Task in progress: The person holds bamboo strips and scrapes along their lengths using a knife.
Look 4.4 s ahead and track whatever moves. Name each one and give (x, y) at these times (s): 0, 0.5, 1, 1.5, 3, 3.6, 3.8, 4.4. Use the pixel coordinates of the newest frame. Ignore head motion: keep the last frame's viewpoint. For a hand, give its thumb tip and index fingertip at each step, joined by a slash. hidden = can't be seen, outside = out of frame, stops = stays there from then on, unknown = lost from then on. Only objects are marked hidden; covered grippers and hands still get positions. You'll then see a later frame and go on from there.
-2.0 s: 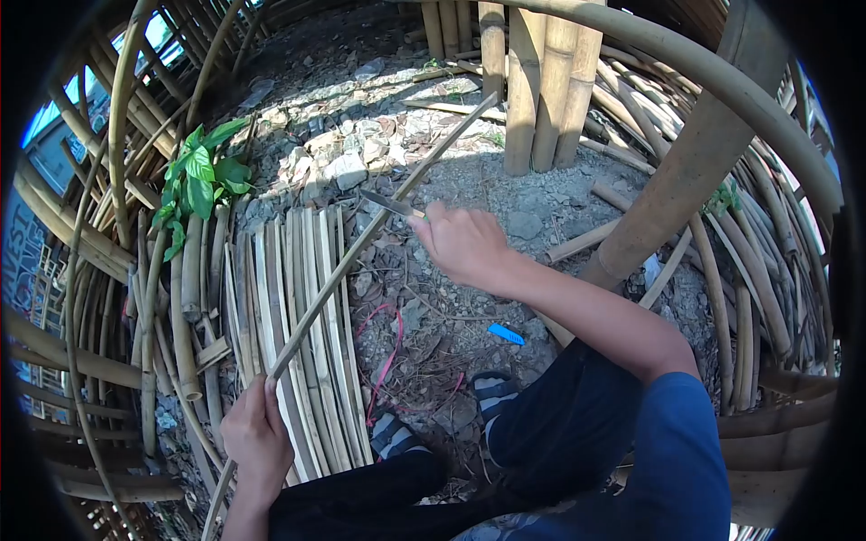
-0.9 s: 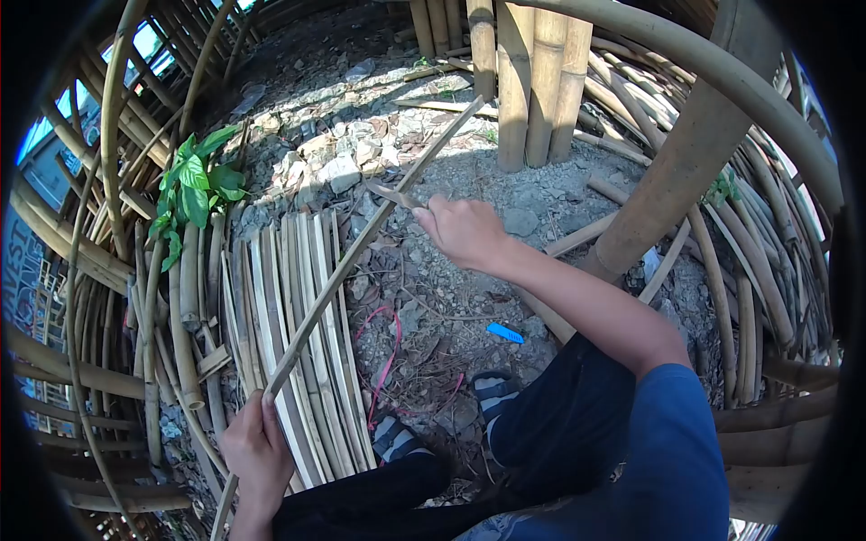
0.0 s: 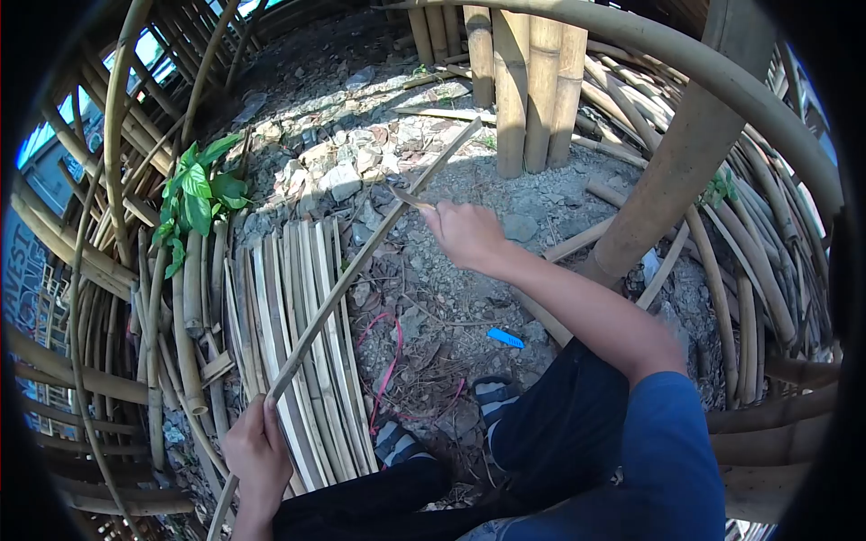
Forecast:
long flat bamboo strip: (318, 321) (321, 309) (331, 395) (353, 369) (360, 365) stops
green-handled knife: (418, 204) (445, 175) (459, 239) (405, 321) (415, 312) (436, 291) (428, 299) (437, 290)
left hand: (264, 405)/(267, 411) (264, 398)/(267, 405) (284, 436)/(281, 452) (298, 421)/(285, 449) (310, 421)/(294, 432) (313, 423)/(296, 444) stops
right hand: (423, 216)/(445, 222) (457, 184)/(474, 209) (465, 246)/(491, 249) (416, 326)/(432, 331) (425, 317)/(436, 324) (440, 297)/(451, 306) (436, 300)/(446, 311) (443, 289)/(453, 301)

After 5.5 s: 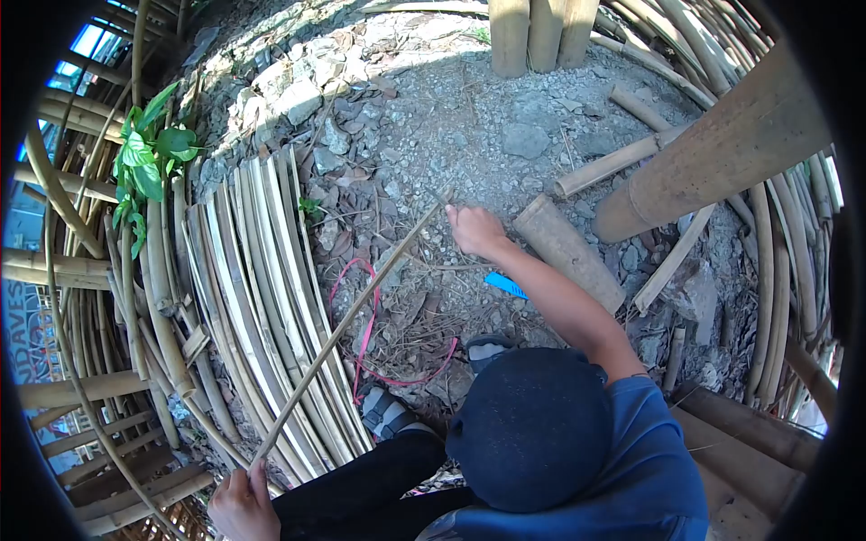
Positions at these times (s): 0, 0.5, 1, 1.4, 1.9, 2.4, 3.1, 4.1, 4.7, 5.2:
long flat bamboo strip: (317, 365) (319, 357) (321, 357) (318, 362) (320, 359) (313, 361) (303, 372) (287, 399) (288, 401) (294, 397)
green-handled knife: (444, 204) (442, 205) (432, 215) (449, 198) (453, 194) (442, 216) (421, 256) (326, 375) (384, 274) (326, 379)
left hand: (260, 466)/(252, 490) (259, 460)/(248, 487) (261, 462)/(248, 486) (260, 465)/(252, 490) (261, 464)/(252, 491) (247, 447)/(241, 483) (262, 457)/(236, 475) (274, 443)/(259, 459) stops
right hand: (450, 209)/(462, 228) (449, 211)/(463, 232) (444, 218)/(454, 237) (452, 198)/(462, 220) (457, 195)/(465, 218) (441, 225)/(456, 235) (416, 277)/(437, 275) (344, 382)/(360, 373) (388, 295)/(409, 304) (344, 386)/(361, 375)

